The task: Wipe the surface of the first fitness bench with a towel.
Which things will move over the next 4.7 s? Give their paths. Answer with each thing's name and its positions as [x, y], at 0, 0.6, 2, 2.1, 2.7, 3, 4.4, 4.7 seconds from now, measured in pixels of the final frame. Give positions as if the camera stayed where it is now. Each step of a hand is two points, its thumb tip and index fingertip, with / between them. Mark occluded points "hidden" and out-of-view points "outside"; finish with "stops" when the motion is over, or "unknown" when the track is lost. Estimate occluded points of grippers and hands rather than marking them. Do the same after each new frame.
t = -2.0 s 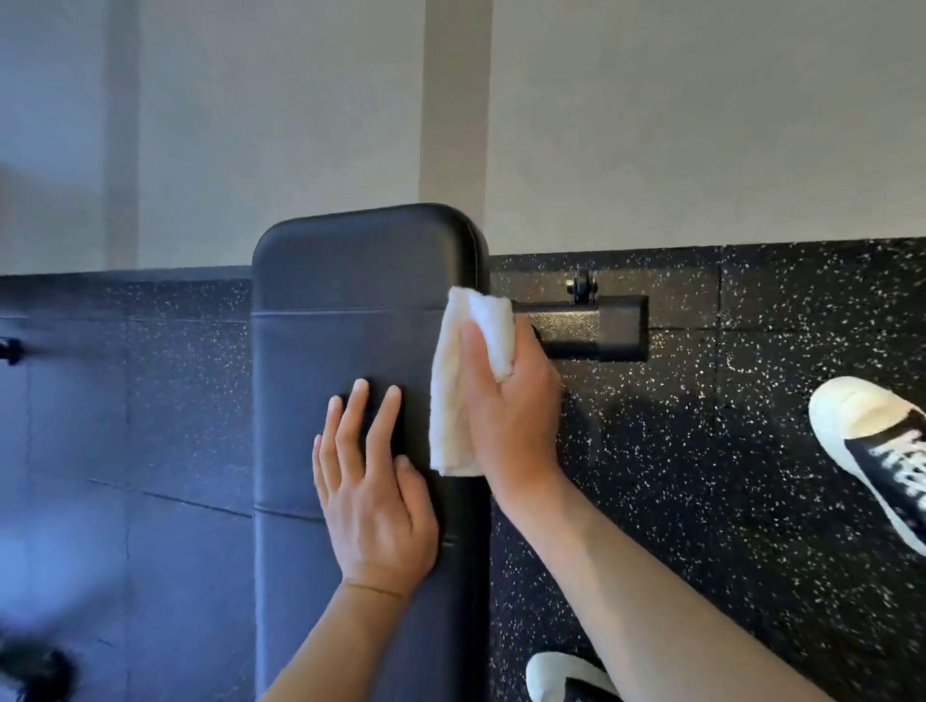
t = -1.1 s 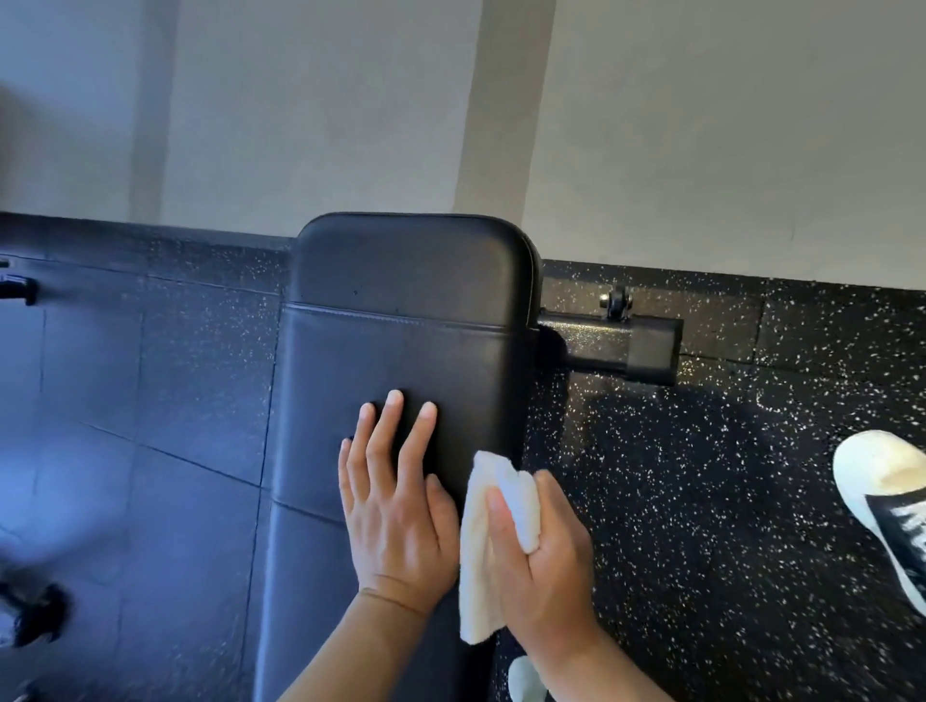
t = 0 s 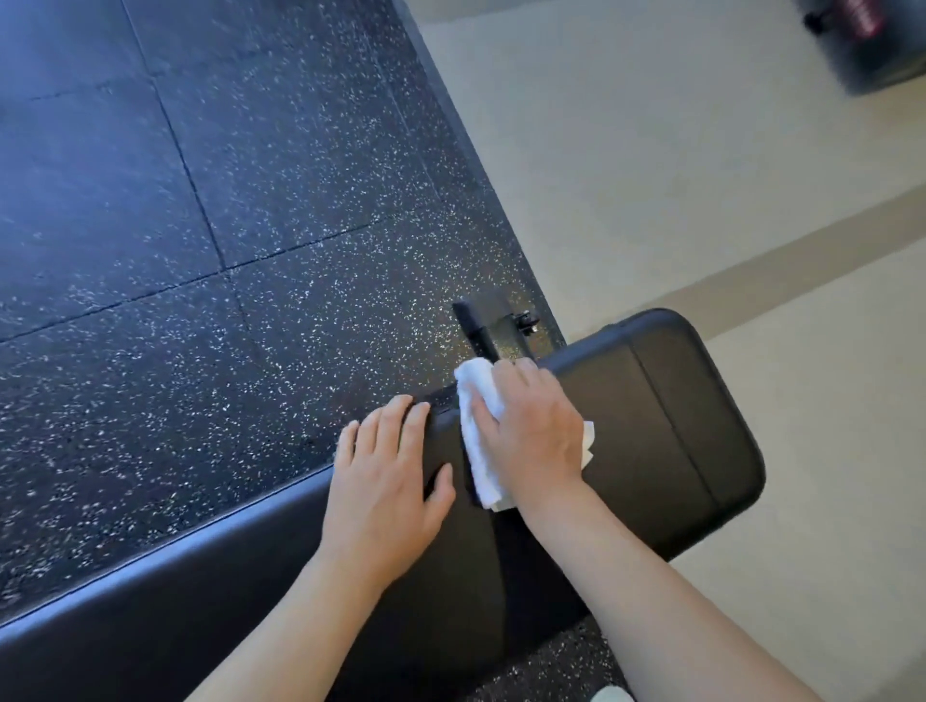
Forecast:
white folded towel: [496, 431] [551, 370] [512, 373] [447, 404] [567, 443] [597, 515] [716, 460] [634, 323]
left hand: [437, 467]/[417, 413] [422, 479]/[394, 421] [423, 478]/[397, 425] [420, 480]/[393, 428] [423, 477]/[394, 431] [475, 444]/[452, 396] [612, 382]/[584, 332] [607, 380]/[580, 330]
right hand: [479, 392]/[498, 398] [544, 350]/[543, 347] [506, 360]/[508, 362] [457, 399]/[440, 392] [553, 407]/[572, 417] [571, 476]/[608, 491] [705, 416]/[726, 438] [625, 274]/[634, 292]

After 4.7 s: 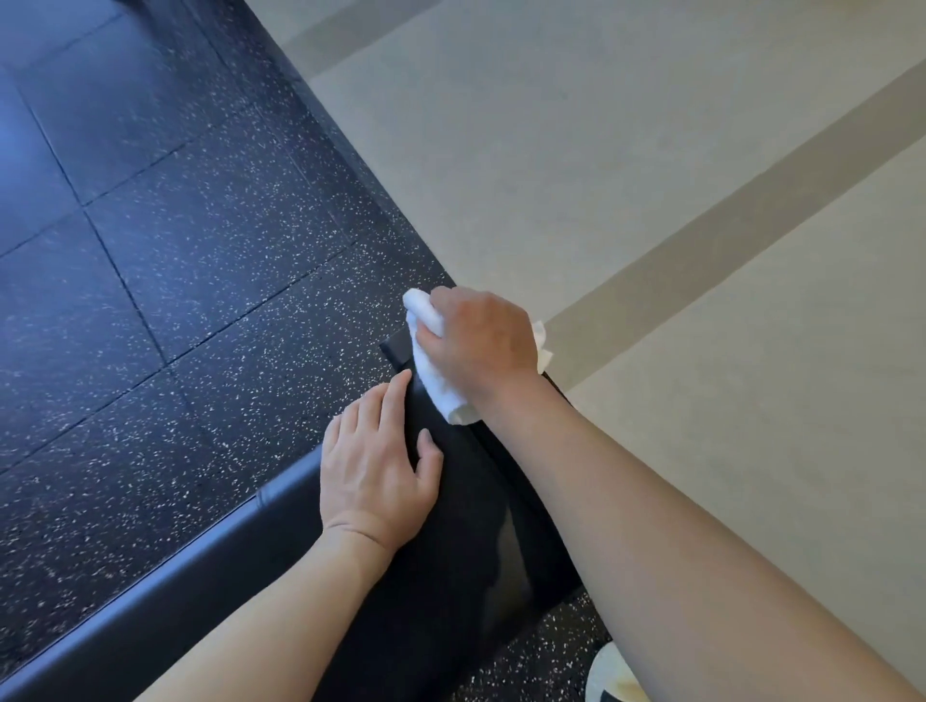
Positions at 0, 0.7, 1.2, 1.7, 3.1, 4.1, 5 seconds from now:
white folded towel: [451, 359] [463, 375] [572, 515] [467, 401] [589, 472] [624, 520] [626, 485]
left hand: [422, 432]/[398, 379] [423, 431]/[400, 379] [422, 432]/[399, 379] [423, 433]/[401, 378] [423, 433]/[401, 375] [521, 519]/[529, 454] [486, 390]/[455, 343]
right hand: [425, 308]/[443, 325] [443, 337]/[460, 344] [558, 460]/[584, 488] [445, 360]/[457, 361] [625, 432]/[624, 459] [662, 480]/[638, 490] [610, 426]/[612, 459]

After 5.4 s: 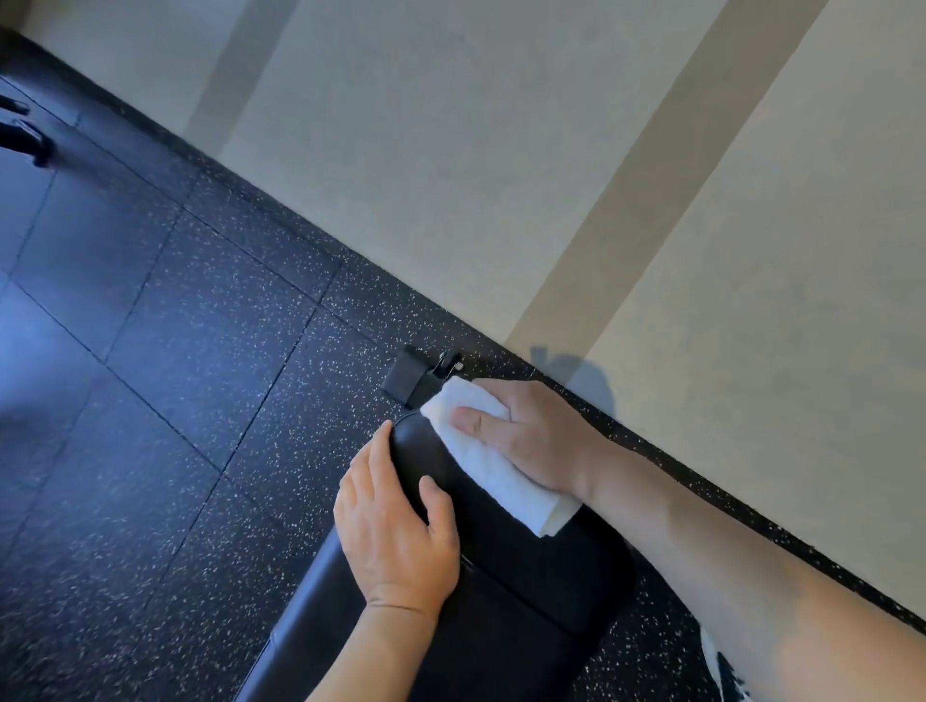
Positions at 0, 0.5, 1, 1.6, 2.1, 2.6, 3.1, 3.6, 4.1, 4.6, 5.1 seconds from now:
white folded towel: [495, 459] [492, 464] [408, 446] [365, 473] [466, 572] [408, 458] [395, 580] outside outside hidden hidden
left hand: [424, 479]/[385, 431] [429, 482]/[388, 430] [370, 530]/[362, 512] [354, 531]/[349, 513] [346, 528]/[349, 520] [338, 529]/[346, 523] [335, 598]/[316, 548] outside/[295, 696] outside/[296, 701] outside unknown
right hand: [456, 412]/[472, 434] [449, 407]/[470, 437] [378, 401]/[392, 415] [333, 425]/[355, 434] [424, 526]/[467, 525] [369, 426]/[398, 431] [349, 559]/[385, 554] [364, 662]/[375, 677] outside unknown

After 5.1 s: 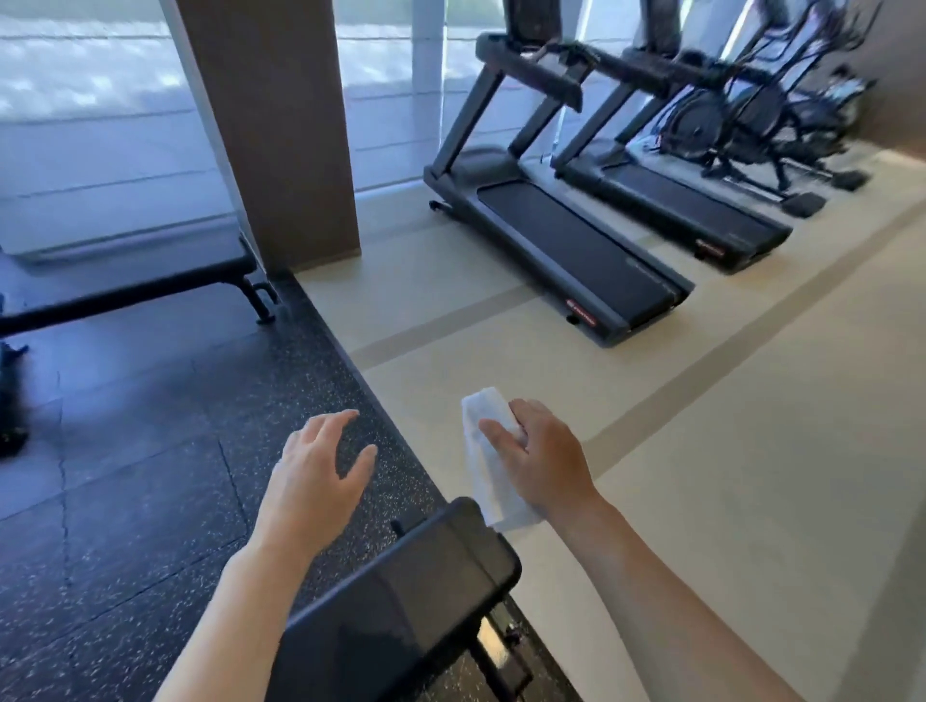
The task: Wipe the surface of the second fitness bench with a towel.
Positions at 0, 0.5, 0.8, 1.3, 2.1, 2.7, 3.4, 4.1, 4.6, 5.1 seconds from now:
white folded towel: [498, 457] [499, 370] [467, 342] [323, 419] hidden hidden hidden hidden hidden hidden
left hand: [370, 445]/[355, 409] [293, 292]/[279, 244] [228, 295]/[211, 240] outside unknown
right hand: [488, 420]/[510, 440] [498, 306]/[520, 346] [456, 279]/[469, 307] [281, 367]/[305, 377] unknown

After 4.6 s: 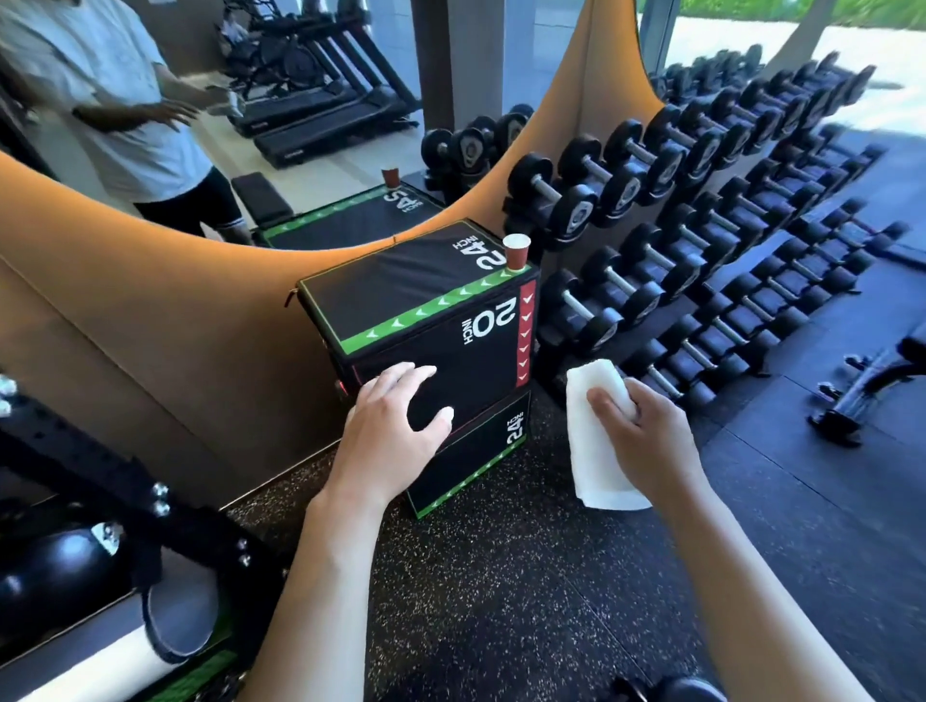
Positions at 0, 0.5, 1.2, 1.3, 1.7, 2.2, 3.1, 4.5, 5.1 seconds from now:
white folded towel: [605, 437] [708, 356] [911, 325] outside outside outside outside outside outside
left hand: [445, 409]/[434, 366] [598, 313]/[585, 287] [806, 259]/[805, 233] [828, 263]/[830, 237] [899, 239]/[909, 215] outside outside outside outside
right hand: [595, 391]/[624, 425] [709, 319]/[719, 346] outside outside outside outside outside outside outside

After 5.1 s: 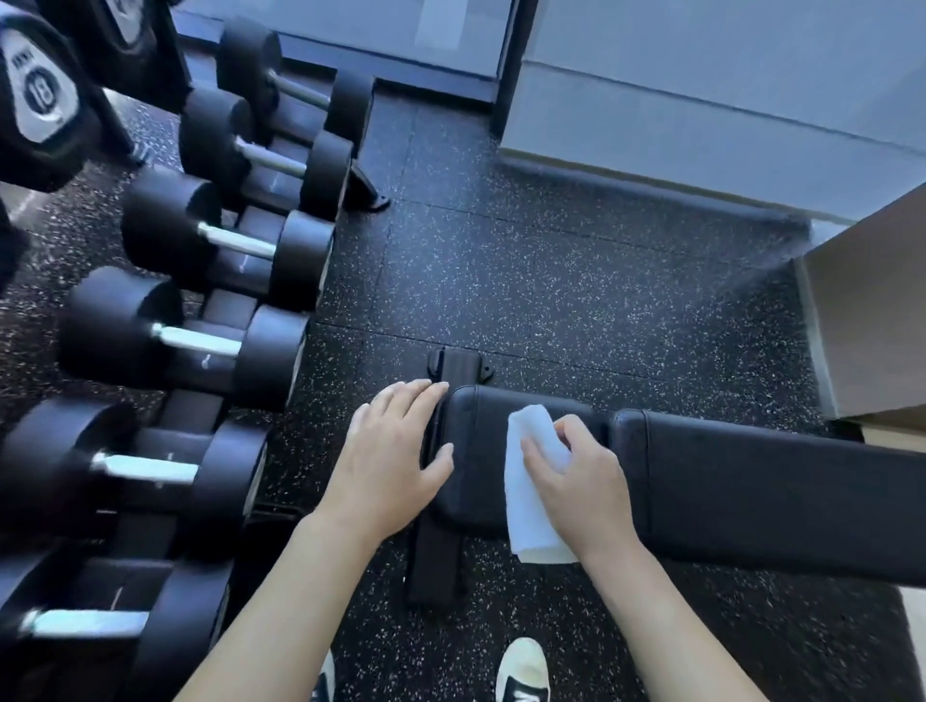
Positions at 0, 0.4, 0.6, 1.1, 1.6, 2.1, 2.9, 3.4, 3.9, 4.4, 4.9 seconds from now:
white folded towel: [538, 483] [489, 425] [468, 426] [475, 481] [471, 523] [508, 422] [514, 449] [494, 401] [553, 411] [556, 474] [580, 412]
left hand: [449, 441]/[439, 382] [458, 520]/[427, 447] [460, 522]/[432, 454] [456, 531]/[431, 464] [454, 528]/[428, 461] [465, 454]/[453, 416] [470, 457]/[463, 422] stops
right hand: [531, 439]/[553, 457] [473, 397]/[492, 393] [451, 405]/[464, 400] [468, 459]/[473, 461] [473, 503]/[470, 506] [501, 400]/[511, 407] [506, 429]/[516, 429] [490, 379]/[496, 380] [551, 390]/[559, 397] [558, 453]/[563, 462] [581, 392]/[586, 401]

